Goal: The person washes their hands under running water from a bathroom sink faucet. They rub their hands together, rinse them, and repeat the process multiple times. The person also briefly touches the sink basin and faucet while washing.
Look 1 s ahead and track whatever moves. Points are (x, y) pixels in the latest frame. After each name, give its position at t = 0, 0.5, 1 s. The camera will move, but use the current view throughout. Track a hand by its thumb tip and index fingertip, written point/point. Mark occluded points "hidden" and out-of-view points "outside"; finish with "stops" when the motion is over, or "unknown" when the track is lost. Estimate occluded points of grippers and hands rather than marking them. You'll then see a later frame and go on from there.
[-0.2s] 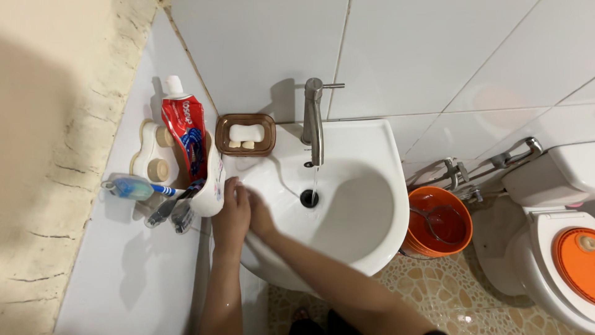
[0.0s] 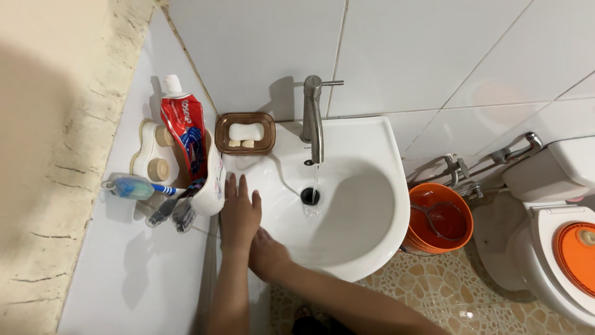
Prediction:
right hand: (240, 255)/(247, 228) (376, 236)/(375, 229) (294, 259)/(296, 242)

